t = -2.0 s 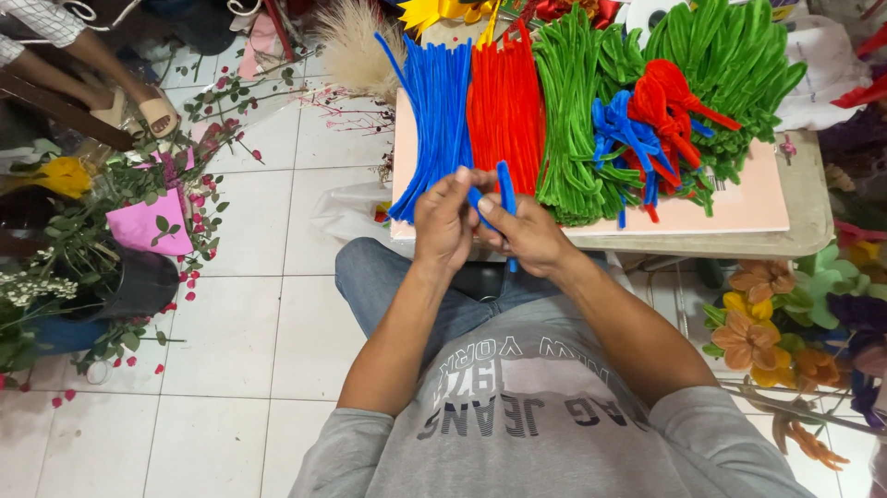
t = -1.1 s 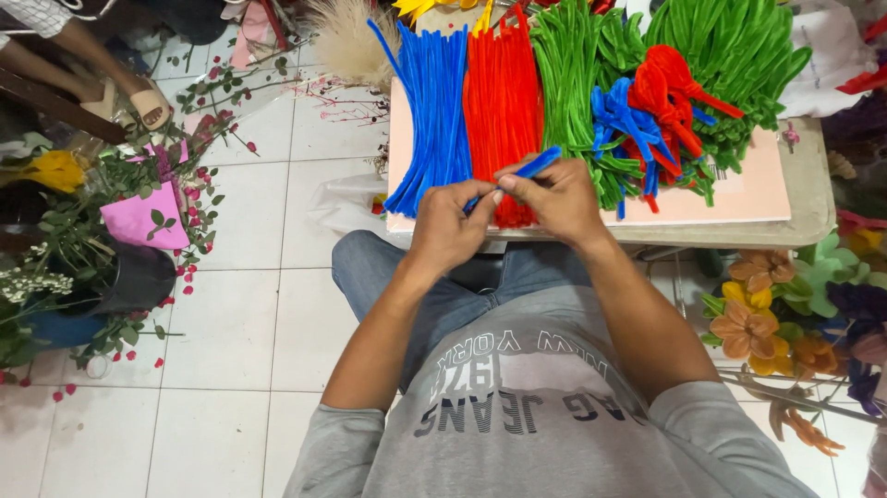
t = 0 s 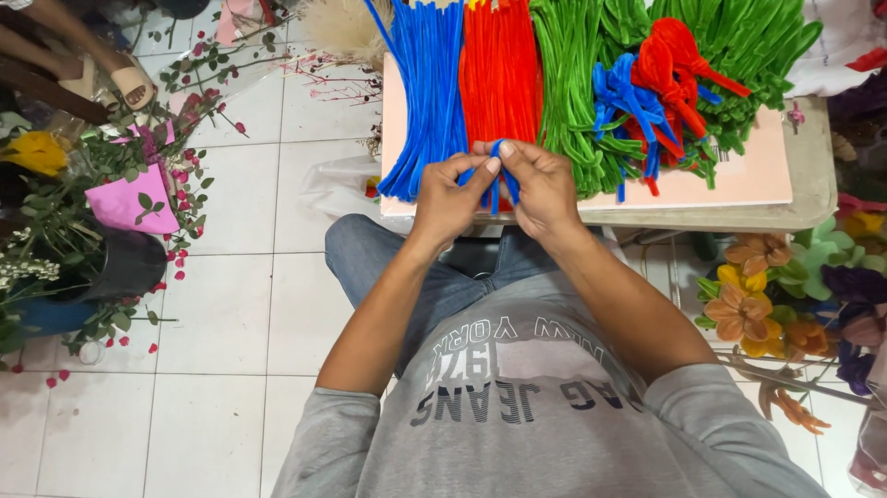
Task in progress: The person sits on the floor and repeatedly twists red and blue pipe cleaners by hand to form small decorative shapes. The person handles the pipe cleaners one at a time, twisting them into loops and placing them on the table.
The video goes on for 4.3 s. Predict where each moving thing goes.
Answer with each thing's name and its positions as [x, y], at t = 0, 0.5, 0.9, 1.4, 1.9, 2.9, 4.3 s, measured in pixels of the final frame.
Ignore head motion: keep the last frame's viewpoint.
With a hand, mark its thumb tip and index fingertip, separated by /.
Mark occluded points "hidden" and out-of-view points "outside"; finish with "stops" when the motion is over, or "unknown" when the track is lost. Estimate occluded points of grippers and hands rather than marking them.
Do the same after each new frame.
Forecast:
bunch of folded blue pipe cleaners: [499, 166] [492, 158] [498, 180] [495, 183] [459, 181] hidden [478, 197]
left hand: [502, 164]/[503, 159] [499, 162]/[504, 165] [487, 171]/[488, 175] [488, 157]/[491, 160] [484, 160]/[491, 164] [499, 222]/[470, 241] [499, 195]/[492, 200]
right hand: [498, 141]/[490, 135] [502, 165]/[486, 144] [509, 186]/[491, 191] [508, 175]/[501, 184] [490, 181]/[480, 154] [489, 239]/[496, 260] [507, 160]/[495, 135]

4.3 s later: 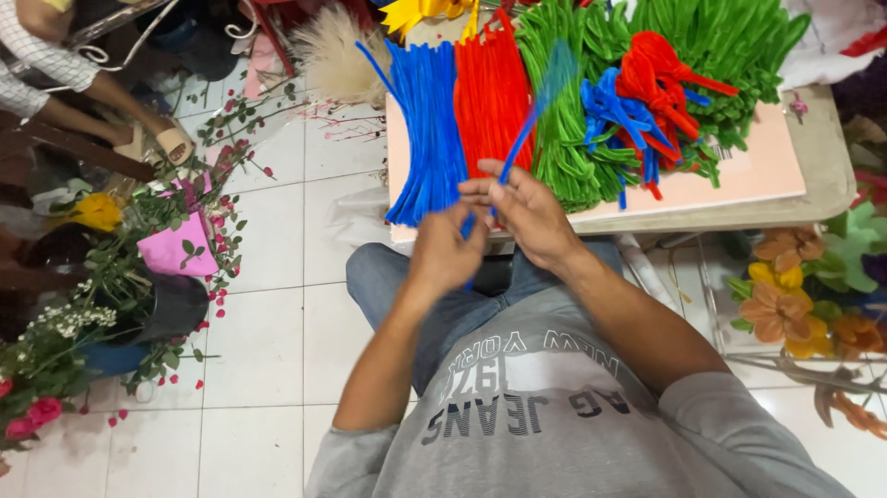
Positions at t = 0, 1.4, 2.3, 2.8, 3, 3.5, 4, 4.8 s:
bunch of folded blue pipe cleaners: [468, 225] [460, 168] [496, 187] [498, 203] [503, 206] [523, 217] [484, 211] [502, 215]
long blue pipe cleaner: [516, 152] [536, 201] [483, 171] [480, 183] [482, 183] [528, 175] [475, 217] [525, 182]
left hand: [488, 222]/[483, 228] [449, 168]/[462, 167] [496, 196]/[501, 191] [494, 209]/[490, 218] [501, 213]/[495, 228] [460, 202]/[478, 172] [491, 184]/[487, 170] [453, 169]/[457, 167]
right hand: [491, 189]/[480, 166] [521, 220]/[515, 189] [509, 195]/[506, 191] [506, 195]/[505, 179] [509, 192]/[506, 189] [542, 182]/[540, 185] [496, 223]/[494, 220] [529, 184]/[523, 181]

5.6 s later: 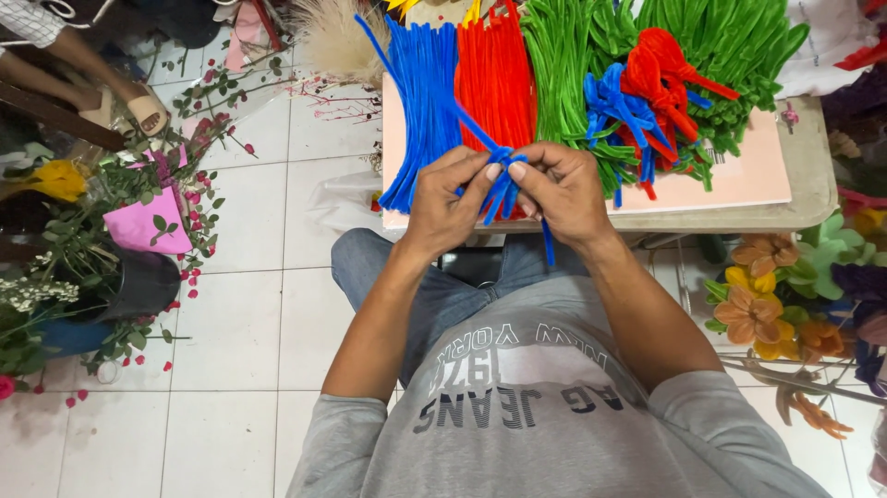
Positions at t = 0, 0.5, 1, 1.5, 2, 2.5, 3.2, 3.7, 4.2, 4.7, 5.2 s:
bunch of folded blue pipe cleaners: [500, 183] [500, 185] [498, 192] [496, 201] [494, 206] [443, 192] [495, 219] [494, 227] hidden hidden hidden
long blue pipe cleaner: [493, 147] [487, 150] [476, 162] [474, 177] [474, 176] [463, 184] [508, 176] [505, 182] [539, 164] [533, 91] [540, 96]
left hand: [497, 166]/[507, 168] [501, 173]/[503, 167] [490, 185]/[492, 183] [501, 208]/[496, 202] [497, 189]/[492, 218] [457, 173]/[469, 178] [500, 221]/[489, 235] [501, 225]/[491, 238] [530, 217]/[537, 223] [501, 175]/[513, 211] [498, 175]/[514, 198]
right hand: [511, 164]/[507, 162] [515, 166]/[511, 159] [506, 181]/[504, 166] [502, 193]/[500, 184] [506, 192]/[501, 180] [545, 202]/[537, 192] [508, 127]/[483, 113] [498, 138]/[475, 135] [577, 69]/[554, 79] [504, 158]/[489, 162] [504, 145]/[491, 150]

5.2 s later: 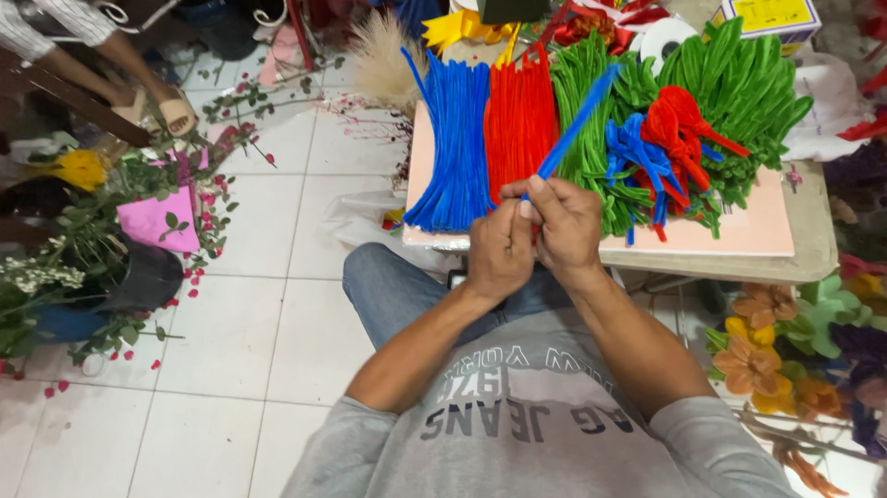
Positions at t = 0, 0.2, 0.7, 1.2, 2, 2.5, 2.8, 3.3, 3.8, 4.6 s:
bunch of folded blue pipe cleaners: hidden hidden [520, 210] [498, 211] [514, 200] [498, 201] [489, 201] [487, 215] [491, 214] [497, 212]
long blue pipe cleaner: [568, 136] [585, 140] [568, 144] [575, 148] [562, 147] [537, 154] [505, 160] [568, 184] [551, 153] [517, 180]
left hand: [523, 204]/[535, 226] [518, 195]/[523, 220] [524, 215]/[521, 224] [518, 201]/[525, 199] [513, 208]/[516, 203] [516, 210]/[515, 212] [510, 194]/[513, 197] [513, 214]/[521, 219] [522, 210]/[522, 205] [512, 200]/[519, 199]
right hand: [531, 176]/[517, 180] [527, 172]/[515, 176] [516, 182]/[514, 207] [532, 181]/[517, 183] [529, 187]/[530, 197] [510, 197]/[535, 203] [515, 185]/[521, 181] [523, 203]/[518, 209] [525, 187]/[537, 217] [534, 208]/[531, 214]

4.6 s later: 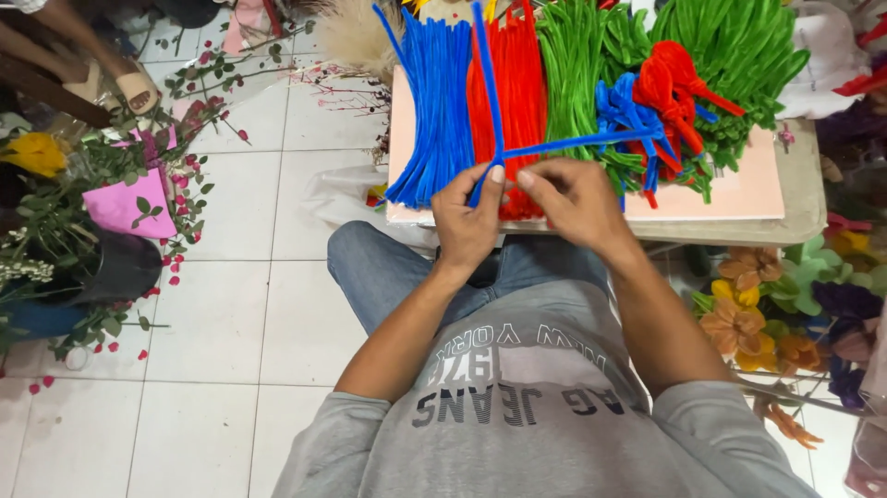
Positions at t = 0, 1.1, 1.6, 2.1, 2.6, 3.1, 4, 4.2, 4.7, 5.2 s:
bunch of folded blue pipe cleaners: [482, 183] [505, 198] [507, 198] [507, 198] [513, 198] [508, 200] [495, 167] [495, 173] stops
long blue pipe cleaner: [503, 147] [500, 149] [499, 151] [502, 154] [515, 151] [510, 152] [495, 128] [495, 134] [484, 146] [486, 147]
left hand: [498, 169]/[505, 167] [501, 177]/[506, 169] [500, 182]/[494, 165] [497, 186]/[501, 183] [502, 194]/[508, 180] [503, 195]/[508, 196] [475, 171]/[488, 193] [490, 175]/[493, 180] [484, 184]/[486, 181] [479, 182]/[486, 175]
right hand: [522, 177]/[518, 183] [501, 174]/[498, 155] [502, 187]/[493, 162] [504, 181]/[504, 171] [512, 170]/[515, 173] [503, 166]/[508, 173] [503, 176]/[501, 159] [506, 181]/[502, 165] [509, 187]/[506, 175] [515, 177]/[513, 174]

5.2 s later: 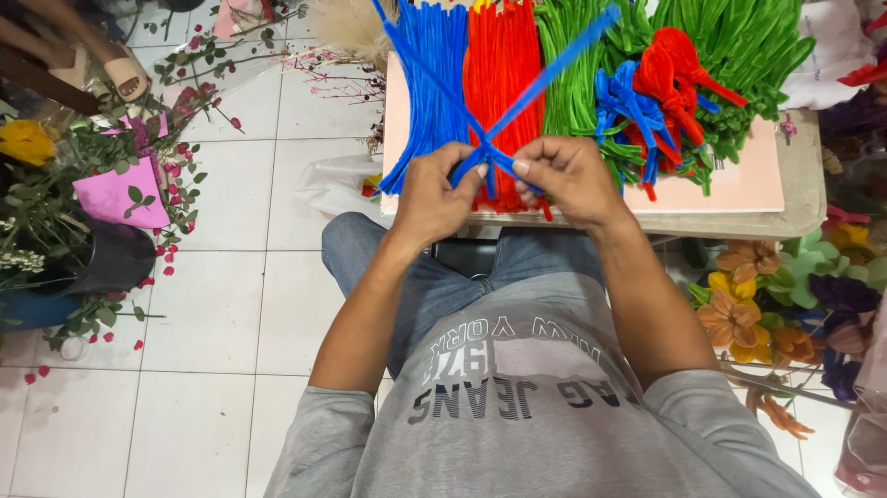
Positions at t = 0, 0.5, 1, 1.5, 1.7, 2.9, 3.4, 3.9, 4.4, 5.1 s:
bunch of folded blue pipe cleaners: [489, 165] [498, 168] [501, 174] [495, 178] [500, 174] [487, 161] [492, 154] [502, 154] [499, 153] [484, 145]
long blue pipe cleaner: [486, 136] [495, 131] [496, 142] [506, 159] [489, 144] [491, 135] [499, 128] [501, 130] [498, 128] [467, 115]
left hand: [479, 172]/[486, 165] [493, 168]/[498, 161] [499, 177]/[505, 161] [492, 180]/[494, 172] [491, 164]/[494, 162] [502, 163]/[498, 144] [502, 152]/[497, 134] [503, 155]/[501, 142] [499, 157]/[494, 145] [476, 125]/[480, 146]
right hand: [516, 166]/[513, 163] [490, 188]/[501, 158] [524, 171]/[521, 159] [520, 169]/[521, 171] [512, 164]/[510, 166] [513, 176]/[514, 169] [503, 173]/[505, 176] [508, 174]/[510, 170] [503, 168]/[506, 168] [493, 170]/[489, 188]

